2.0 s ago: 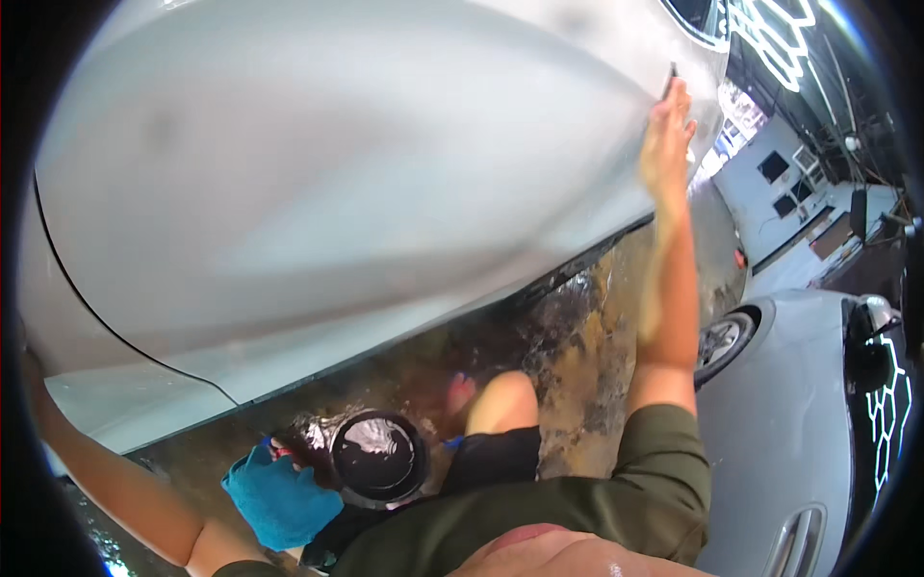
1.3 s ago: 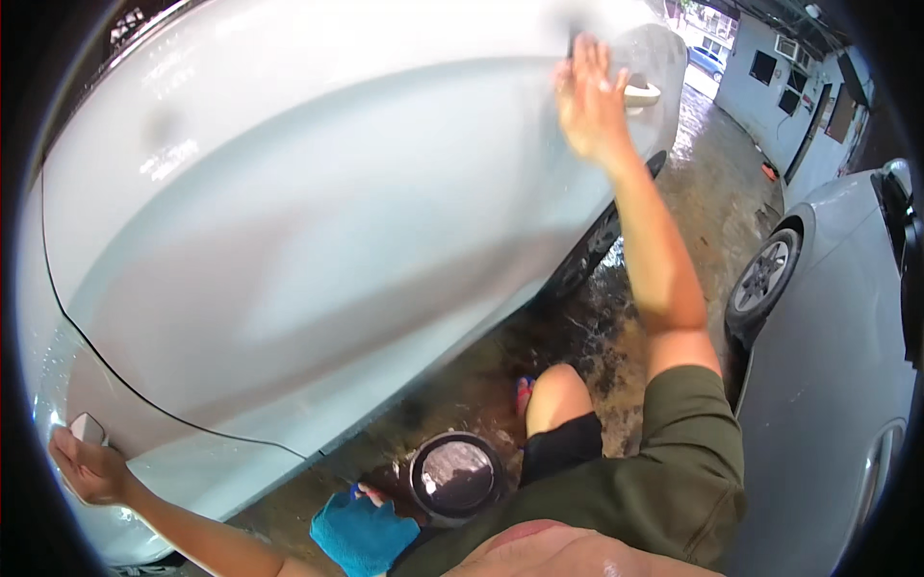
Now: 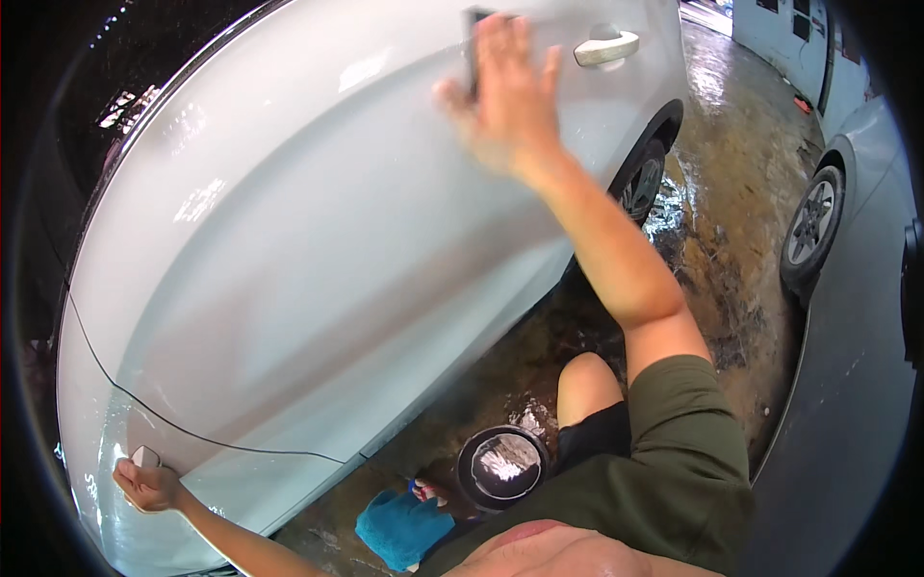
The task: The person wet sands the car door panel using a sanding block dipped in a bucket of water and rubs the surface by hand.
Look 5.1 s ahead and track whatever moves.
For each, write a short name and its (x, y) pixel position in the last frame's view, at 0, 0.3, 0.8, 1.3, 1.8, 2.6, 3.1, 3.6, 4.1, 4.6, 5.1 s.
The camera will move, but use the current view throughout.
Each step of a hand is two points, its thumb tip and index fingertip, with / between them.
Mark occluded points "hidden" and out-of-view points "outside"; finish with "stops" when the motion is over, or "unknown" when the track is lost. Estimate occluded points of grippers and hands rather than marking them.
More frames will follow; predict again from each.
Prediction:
dark sanding block: (484, 52) (443, 74) (495, 64) (516, 48) (527, 44) (517, 57) (536, 47) (301, 101) hidden hidden hidden
right hand: (438, 87)/(492, 22) (418, 87)/(483, 18) (443, 93)/(507, 41) (458, 68)/(533, 32) (504, 33)/(567, 30) (489, 46)/(554, 28) (486, 44)/(558, 18) (314, 118)/(356, 9) outside (377, 10)/outside outside

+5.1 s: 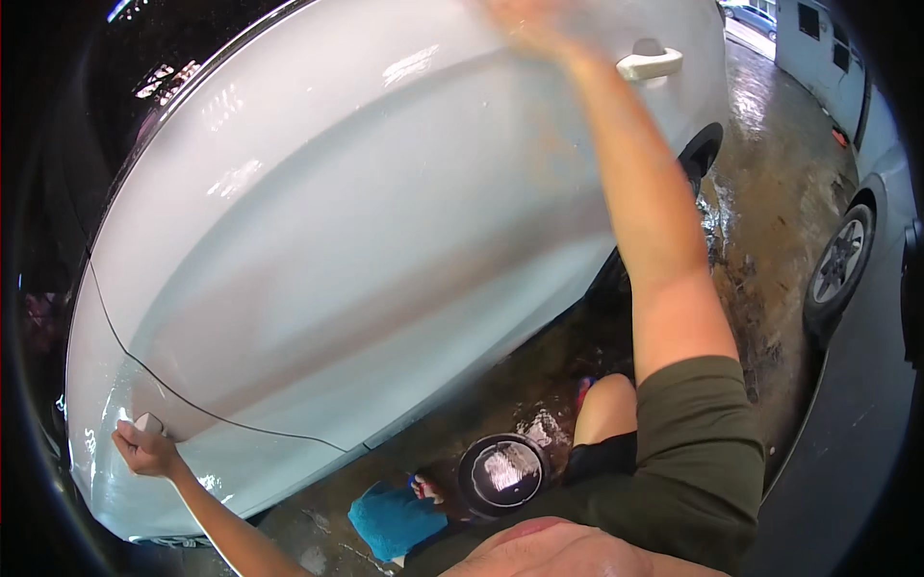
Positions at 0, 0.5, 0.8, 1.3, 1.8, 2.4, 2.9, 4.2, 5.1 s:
dark sanding block: hidden hidden hidden (370, 94) (562, 160) (489, 444) (504, 473) (658, 327) (538, 420)
left hand: (115, 423)/(130, 431) (113, 437)/(130, 444) (117, 432)/(130, 437) (116, 420)/(129, 431) (378, 103)/(333, 30) (462, 78)/outside (246, 375)/(174, 349) (480, 393)/(488, 355) (562, 18)/outside
right hand: outside (325, 56)/outside (312, 80)/outside (380, 150)/(383, 60) (562, 179)/(566, 152) (498, 451)/(486, 433) (506, 474)/(495, 461) (665, 312)/(658, 306) (542, 418)/(530, 409)

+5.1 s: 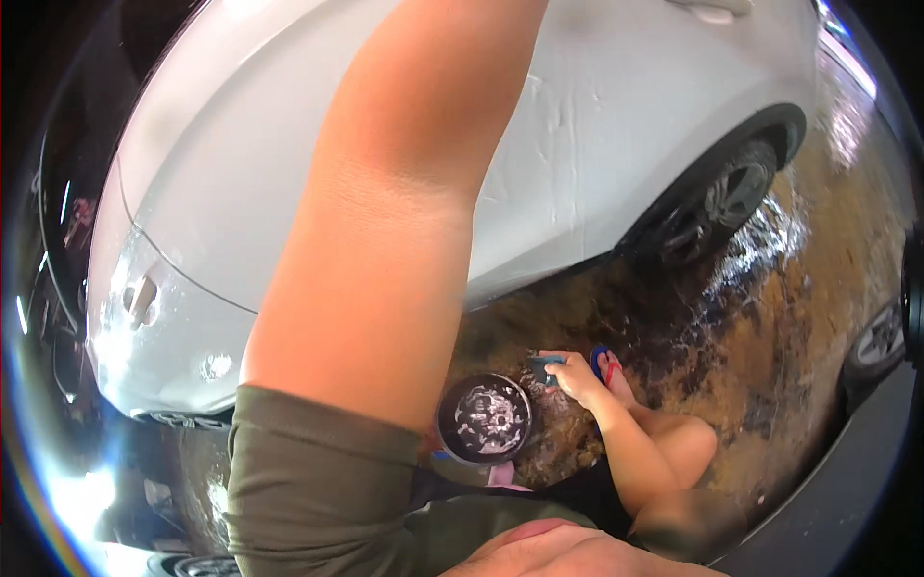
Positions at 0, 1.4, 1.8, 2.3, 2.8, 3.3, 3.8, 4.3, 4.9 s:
dark sanding block: (544, 369) hidden hidden hidden hidden hidden (766, 306) (657, 89) (571, 339)
left hand: outside outside (345, 17)/outside (235, 211)/(178, 195) (337, 285)/(286, 266) (332, 282)/(290, 264) (348, 273)/(315, 253) (336, 166)/(312, 103) outside
right hand: (549, 369)/(541, 355) (498, 345)/(498, 343) (490, 359)/(492, 354) (501, 380)/(491, 372) (504, 412)/(501, 409) (511, 391)/(508, 379) (787, 296)/(781, 287) (672, 83)/(651, 61) (562, 339)/(559, 333)

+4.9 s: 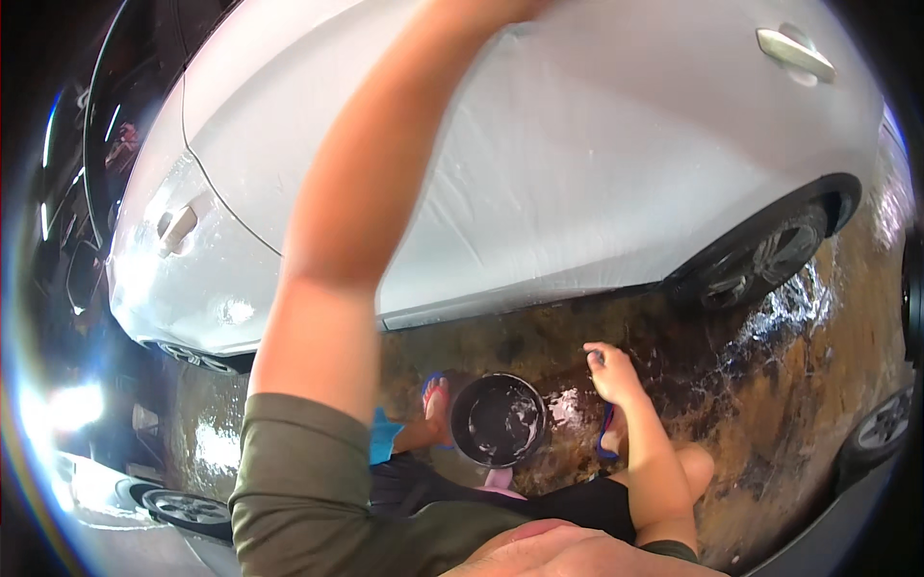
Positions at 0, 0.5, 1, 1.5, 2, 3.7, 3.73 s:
dark sanding block: (596, 358) (574, 363) hidden hidden hidden (557, 322) (582, 293)
left hand: outside outside (314, 28)/(245, 7) (339, 301)/(296, 298) (357, 388)/(355, 388) (410, 401)/(390, 376) (420, 403)/(402, 378)
right hand: (588, 356)/(586, 350) (571, 365)/(570, 354) (580, 379)/(580, 366) (593, 383)/(594, 368) (561, 390)/(556, 383) (578, 315)/(569, 307) (600, 278)/(591, 269)

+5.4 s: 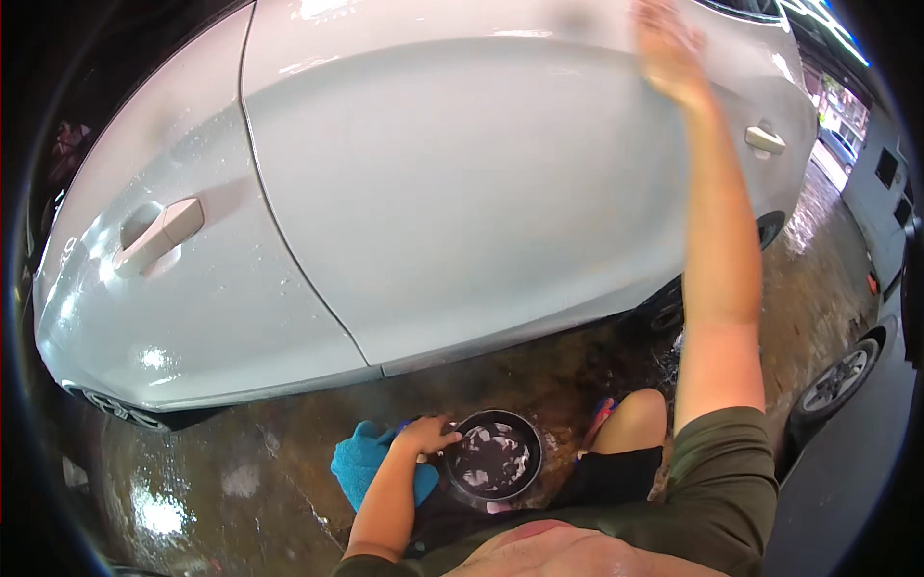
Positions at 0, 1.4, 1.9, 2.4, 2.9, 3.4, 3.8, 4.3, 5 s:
dark sanding block: hidden (455, 20) (416, 3) (538, 13) hidden hidden hidden hidden (371, 61)
right hand: (627, 28)/(633, 4) (435, 49)/outside (424, 26)/outside (493, 19)/outside (545, 10)/outside (341, 34)/outside (321, 48)/outside (426, 40)/outside (388, 102)/(409, 36)

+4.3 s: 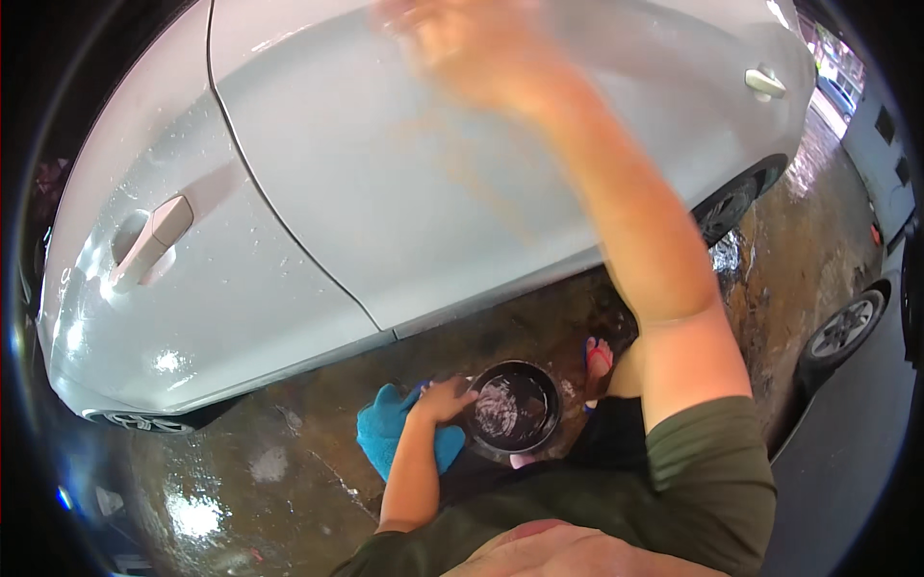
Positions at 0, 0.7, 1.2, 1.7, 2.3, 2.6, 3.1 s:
dark sanding block: hidden (368, 12) (498, 20) (336, 71) (298, 84) (673, 46) (578, 27)
left hand: (476, 396)/(466, 380) (481, 396)/(467, 381) (402, 407)/(378, 395) (391, 407)/(369, 398) (353, 406)/(387, 402) (367, 396)/(393, 393) (385, 410)/(385, 410)
right hand: outside (392, 52)/outside (484, 90)/(499, 21) (355, 143)/(336, 74) (331, 149)/(291, 87) (647, 73)/(632, 17) (574, 76)/(529, 20)

